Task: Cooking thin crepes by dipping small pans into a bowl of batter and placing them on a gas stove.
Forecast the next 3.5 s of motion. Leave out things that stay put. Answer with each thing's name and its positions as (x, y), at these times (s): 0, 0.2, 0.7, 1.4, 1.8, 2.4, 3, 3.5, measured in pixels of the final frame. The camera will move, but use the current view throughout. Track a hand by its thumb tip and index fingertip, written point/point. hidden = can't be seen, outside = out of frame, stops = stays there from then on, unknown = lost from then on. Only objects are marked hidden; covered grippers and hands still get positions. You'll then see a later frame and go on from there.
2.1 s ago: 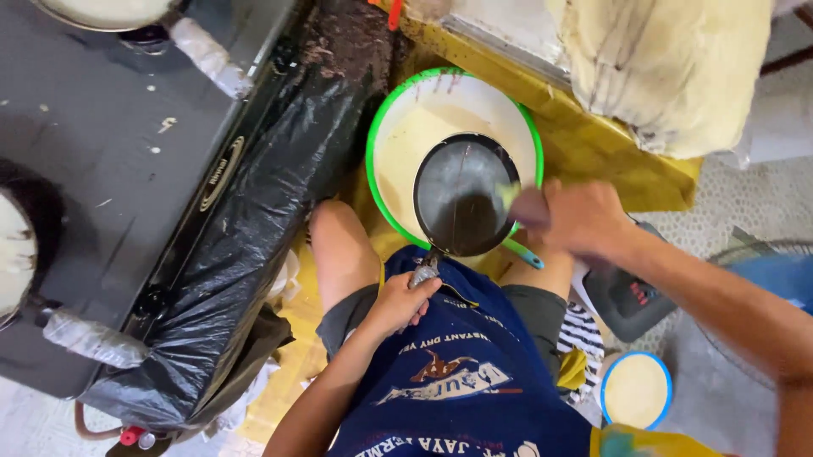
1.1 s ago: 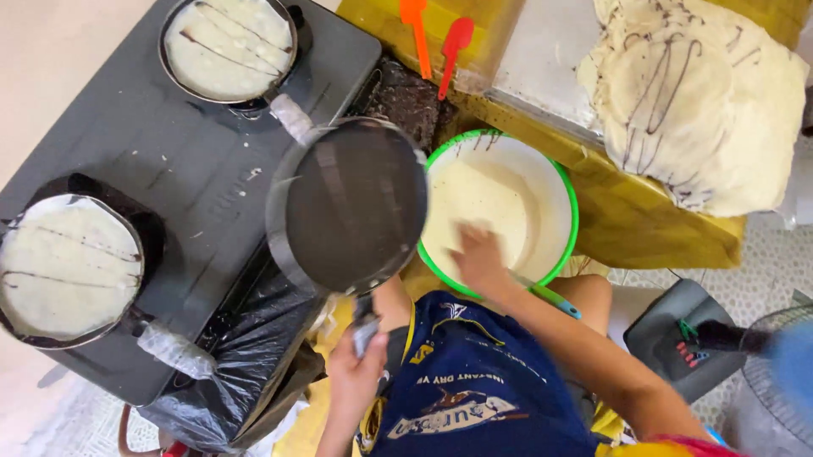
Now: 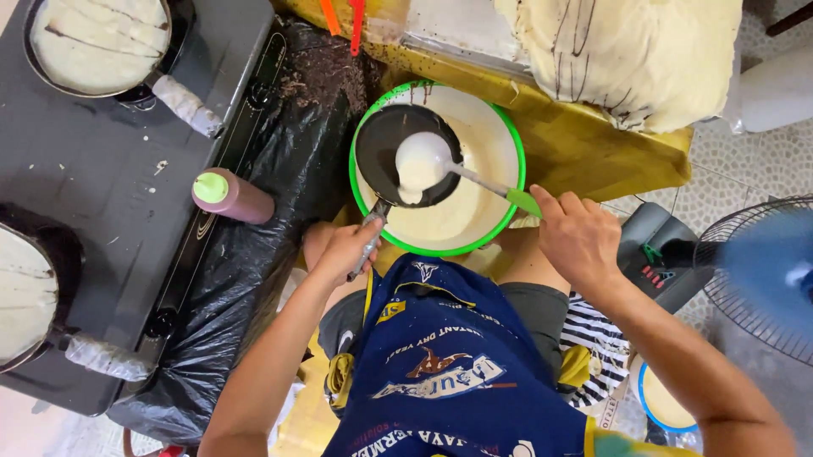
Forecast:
small black crepe pan with wrapped handle: (404, 155) (382, 147) (406, 133) (457, 187) (469, 180) (427, 171) (444, 178) (431, 177)
ladle with green handle: (476, 179) (479, 154) (481, 167) (517, 176) (530, 177) (504, 214) (481, 234) (491, 241)
left hand: (381, 220)/(378, 243) (364, 216)/(367, 242) (413, 233)/(418, 248) (428, 251)/(417, 268) (437, 258)/(433, 275) (383, 246)/(362, 250) (365, 252)/(371, 253) (313, 294)/(322, 282)
right hand: (555, 220)/(537, 193) (556, 203)/(539, 173) (577, 219)/(550, 189) (554, 228)/(558, 205) (578, 236)/(578, 208) (532, 243)/(540, 232) (501, 268)/(498, 237) (227, 325)/(230, 297)

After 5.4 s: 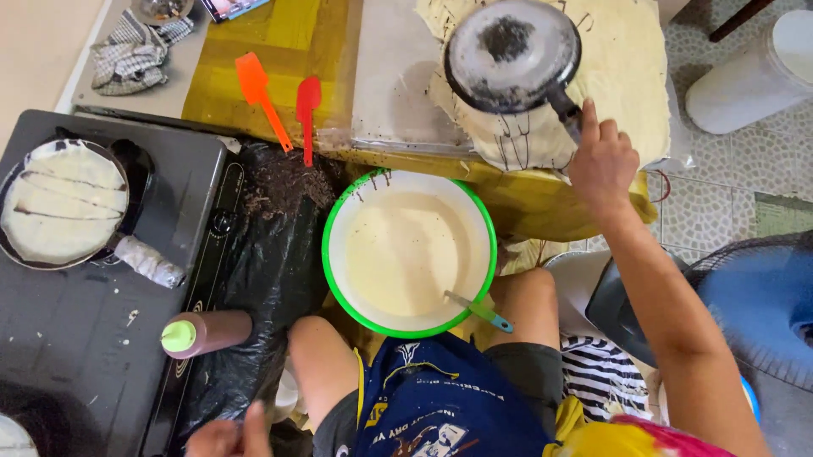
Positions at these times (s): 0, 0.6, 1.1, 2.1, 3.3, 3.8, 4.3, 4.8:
small black crepe pan with wrapped handle: (512, 56) (113, 294) (93, 412) (375, 289) (357, 268) (378, 258) (347, 248) (362, 222)
chocolate squeeze bottle with green cap: (208, 333) (215, 323) (221, 315) (454, 280) (207, 340) stops
ladle with green handle: (473, 307) (473, 307) (473, 307) (473, 307) (469, 272) (476, 268) (438, 240) (436, 276)
right hand: (590, 148)/(590, 101) (287, 372)/(271, 378) (205, 342)/(220, 282) (428, 308)/(451, 256) (504, 283)/(501, 286) (541, 300)/(537, 277) (504, 284)/(493, 259) (510, 319)/(493, 295)

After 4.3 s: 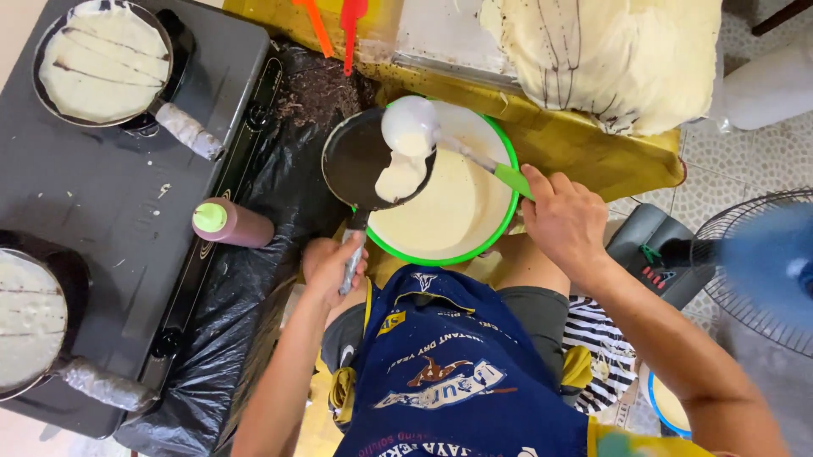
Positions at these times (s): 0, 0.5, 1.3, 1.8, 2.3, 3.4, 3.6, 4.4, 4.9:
small black crepe pan with wrapped handle: (377, 159) (397, 133) (455, 179) (451, 180) (413, 178) (391, 164) (341, 98) (108, 61) (108, 61)
small black crepe pan with wrapped handle: (104, 62) (104, 62) (104, 62) (104, 62) (104, 62) (102, 58) outside (543, 66) (566, 14)
ladle with green handle: (473, 155) (468, 183) (532, 173) (524, 165) (491, 237) hidden hidden (495, 248) (495, 248)
left hand: (362, 234)/(367, 256) (405, 232)/(406, 248) (418, 260)/(411, 275) (411, 252)/(405, 271) (383, 259)/(358, 264) (389, 253)/(381, 270) (341, 201)/(349, 213) (183, 143)/(242, 120) (357, 237)/(393, 242)
right hand: (533, 200)/(528, 172) (539, 226)/(527, 199) (569, 228)/(576, 200) (563, 218)/(568, 196) (512, 253)/(513, 244) (163, 111)/(171, 136) (166, 79)/(164, 97) (566, 183)/(557, 177) (622, 110)/(629, 69)

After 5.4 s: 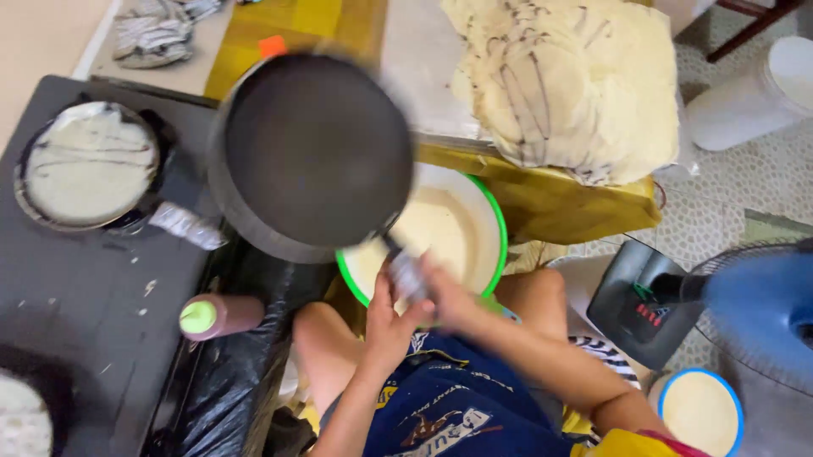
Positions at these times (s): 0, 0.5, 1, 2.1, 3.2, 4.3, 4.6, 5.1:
small black crepe pan with wrapped handle: (315, 152) outside (400, 285) outside (386, 256) (366, 222) (416, 246) (441, 261)
chocolate squeeze bottle with green cap: (222, 315) (205, 318) (468, 303) (221, 318) stops
ladle with green handle: (503, 311) (503, 311) (503, 311) (503, 311) (500, 268) (449, 270) (450, 256) (490, 244)
left hand: (420, 300)/(393, 263) outside (406, 374)/(396, 387) outside (367, 321)/(348, 332) (406, 318)/(402, 327) (398, 304)/(398, 324) (411, 336)/(399, 346)
right hand: (430, 248)/(420, 271) (202, 352)/(209, 287) (456, 323)/(459, 276) (220, 351)/(220, 294) (562, 290)/(562, 273) (543, 312)/(517, 286) (517, 296)/(506, 267) (540, 291)/(540, 264)

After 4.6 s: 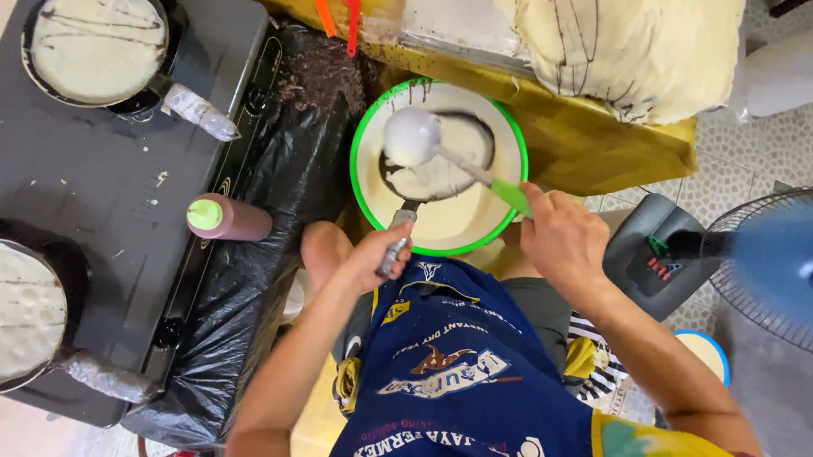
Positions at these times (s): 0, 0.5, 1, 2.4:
small black crepe pan with wrapped handle: (438, 156) (453, 175) (472, 167) (442, 165)
ladle with green handle: (473, 170) (515, 166) (522, 160) (468, 231)
left hand: (412, 223)/(410, 244) (423, 255)/(409, 264) (455, 273)/(446, 280) (380, 247)/(380, 255)
right hand: (536, 220)/(529, 188) (559, 221)/(563, 194) (599, 219)/(583, 184) (477, 245)/(489, 251)

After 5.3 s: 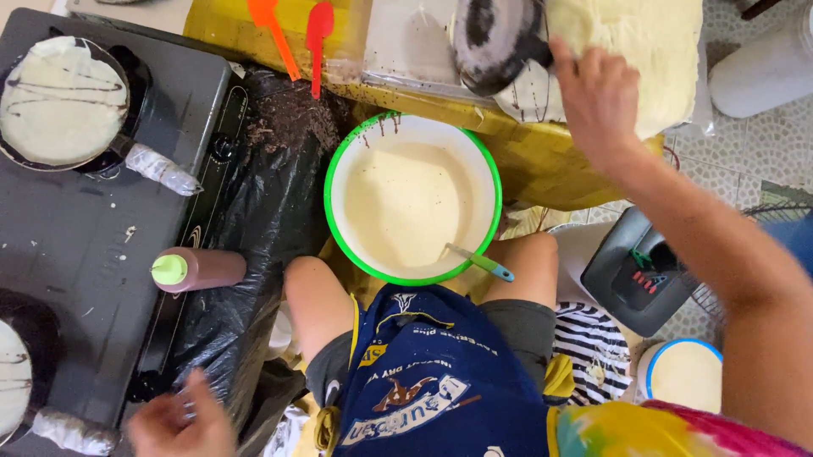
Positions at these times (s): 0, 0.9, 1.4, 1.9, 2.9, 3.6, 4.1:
small black crepe pan with wrapped handle: (493, 38) (79, 307) (286, 262) (410, 235) (150, 257) (375, 201) (361, 189)
chocolate squeeze bottle with green cap: (199, 269) (199, 269) (371, 276) (469, 232) hidden (204, 262) (204, 262)
ladle with green handle: (475, 259) (475, 259) (475, 259) (475, 259) (475, 259) (489, 225) (428, 220)
left hand: (198, 374)/(179, 406) (211, 401)/(212, 404) (306, 371)/(302, 400) (391, 329)/(386, 346) (260, 392)/(274, 387) (338, 283)/(316, 292) (339, 261)/(338, 285)
right hand: (583, 76)/(566, 33) (241, 286)/(243, 234) (345, 302)/(360, 244) (463, 271)/(479, 243) (340, 259)/(340, 234) (555, 237)/(560, 231) (500, 253)/(501, 226)

